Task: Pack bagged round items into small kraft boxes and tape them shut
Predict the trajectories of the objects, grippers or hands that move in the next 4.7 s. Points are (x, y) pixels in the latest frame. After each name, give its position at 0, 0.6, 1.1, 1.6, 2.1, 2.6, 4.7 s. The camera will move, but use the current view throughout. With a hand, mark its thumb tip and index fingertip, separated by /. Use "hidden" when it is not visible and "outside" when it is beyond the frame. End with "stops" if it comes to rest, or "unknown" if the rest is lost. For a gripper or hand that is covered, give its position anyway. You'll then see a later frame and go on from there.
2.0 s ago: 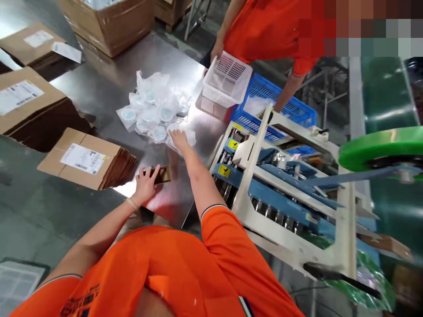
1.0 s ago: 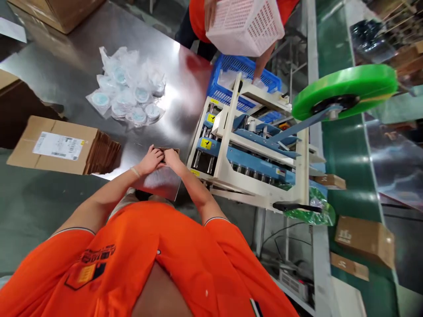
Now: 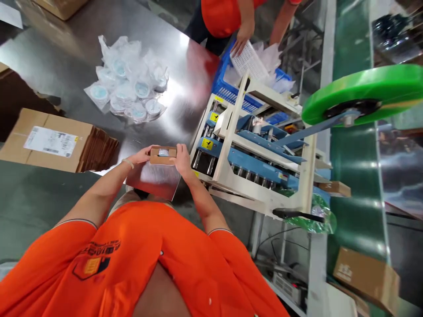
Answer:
small kraft box: (163, 155) (173, 140) (218, 123) (257, 143) (296, 163) (337, 184) (337, 184)
small kraft box: (46, 141) (46, 141) (46, 141) (59, 144) (102, 113) (154, 155) (148, 150)
left hand: (160, 155)/(161, 148) (173, 147)/(170, 131) (217, 139)/(217, 121) (73, 163)/(46, 160) (94, 165)/(73, 150) (145, 149)/(144, 155) (141, 160)/(142, 143)
right hand: (171, 158)/(170, 147) (178, 167)/(179, 158) (180, 184)/(177, 179) (102, 130)/(95, 125) (132, 124)/(135, 115) (164, 156)/(161, 149) (144, 122)/(138, 116)

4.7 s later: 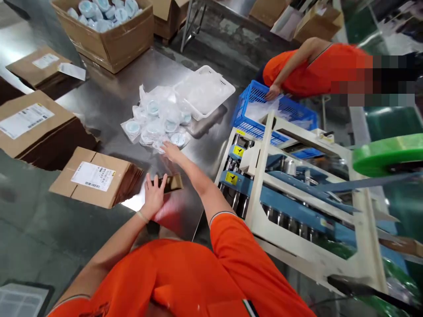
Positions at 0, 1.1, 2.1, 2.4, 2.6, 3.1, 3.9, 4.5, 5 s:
small kraft box: (169, 183) (187, 187) (186, 185) (186, 187) (188, 185) (229, 159) hidden hidden hidden
small kraft box: (91, 177) (91, 177) (91, 177) (91, 177) (91, 177) (91, 177) (92, 178) (175, 184) (176, 192)
bagged round item: (161, 145) hidden (185, 181) hidden hidden hidden hidden hidden hidden
left hand: (163, 193)/(165, 176) (186, 192)/(184, 183) (182, 190)/(183, 178) (183, 187)/(180, 175) (188, 193)/(181, 175) (226, 167)/(224, 153) (107, 201)/(103, 191) (162, 183)/(161, 168) (188, 179)/(180, 185)

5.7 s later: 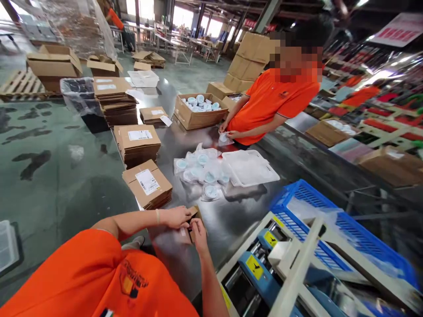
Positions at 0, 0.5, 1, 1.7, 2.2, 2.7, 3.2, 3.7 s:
small kraft box: (191, 225) (191, 219) (196, 216) (205, 229) (200, 231) (204, 232) (206, 227) (215, 232)
bagged round item: (211, 191) (211, 191) (211, 191) (211, 211) (205, 222) (198, 232) (196, 224) hidden
left hand: (190, 228)/(189, 226) (192, 221)/(190, 207) (184, 225)/(189, 205) (194, 239)/(201, 222) (198, 241)/(199, 232) (195, 237)/(199, 228) (195, 228)/(195, 220) (195, 238)/(199, 216)
right hand: (193, 221)/(191, 225) (183, 229)/(194, 214) (203, 216)/(200, 215) (216, 229)/(211, 217) (189, 226)/(190, 227) (197, 233)/(195, 231) unknown

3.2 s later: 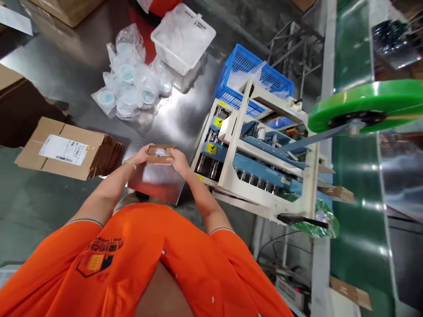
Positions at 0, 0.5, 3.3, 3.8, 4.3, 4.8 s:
small kraft box: (160, 154) (163, 156) hidden hidden (342, 194) (342, 194)
small kraft box: (61, 150) (61, 150) (173, 165) (176, 163) (168, 162) (143, 155)
left hand: (160, 157)/(159, 150) (166, 163)/(161, 145) (176, 156)/(175, 149) (166, 166)/(163, 165) (167, 164)/(161, 150) (145, 165)/(142, 147)

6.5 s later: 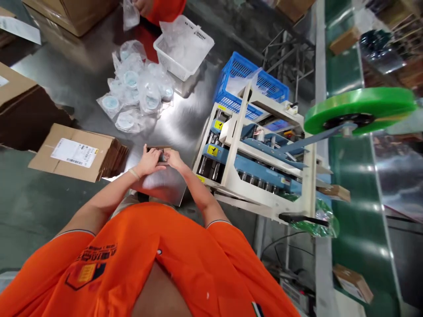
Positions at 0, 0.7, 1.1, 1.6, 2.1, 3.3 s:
small kraft box: (159, 156) (161, 156) (183, 143) (229, 127) hidden hidden
small kraft box: (71, 153) (71, 153) (71, 153) (71, 153) (78, 156) (176, 163)
left hand: (165, 164)/(163, 156) (156, 154)/(156, 147) (169, 154)/(165, 138) (228, 148)/(226, 126) (100, 173)/(81, 168) unknown
right hand: (165, 157)/(162, 157) (166, 159)/(162, 147) (173, 165)/(176, 155) (181, 189)/(178, 183) (120, 143)/(113, 138) (170, 176)/(168, 168)

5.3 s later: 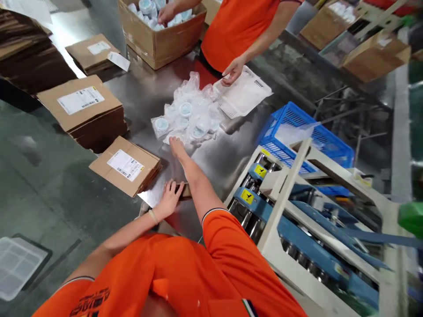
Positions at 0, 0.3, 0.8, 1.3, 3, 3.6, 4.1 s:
small kraft box: (181, 190) (192, 192) (195, 191) (194, 190) (269, 187) hidden hidden
small kraft box: (124, 166) (124, 166) (124, 166) (124, 166) (124, 166) (123, 167) (196, 176)
bagged round item: (174, 141) (206, 164) (201, 180) (196, 194) hidden hidden hidden
left hand: (177, 201)/(183, 184) (192, 202)/(193, 182) (195, 200)/(192, 192) (194, 202)/(195, 193) (262, 203)/(267, 180) (123, 186)/(116, 183) (177, 189)/(174, 172)
right hand: (171, 143)/(169, 141) (205, 177)/(198, 170) unknown

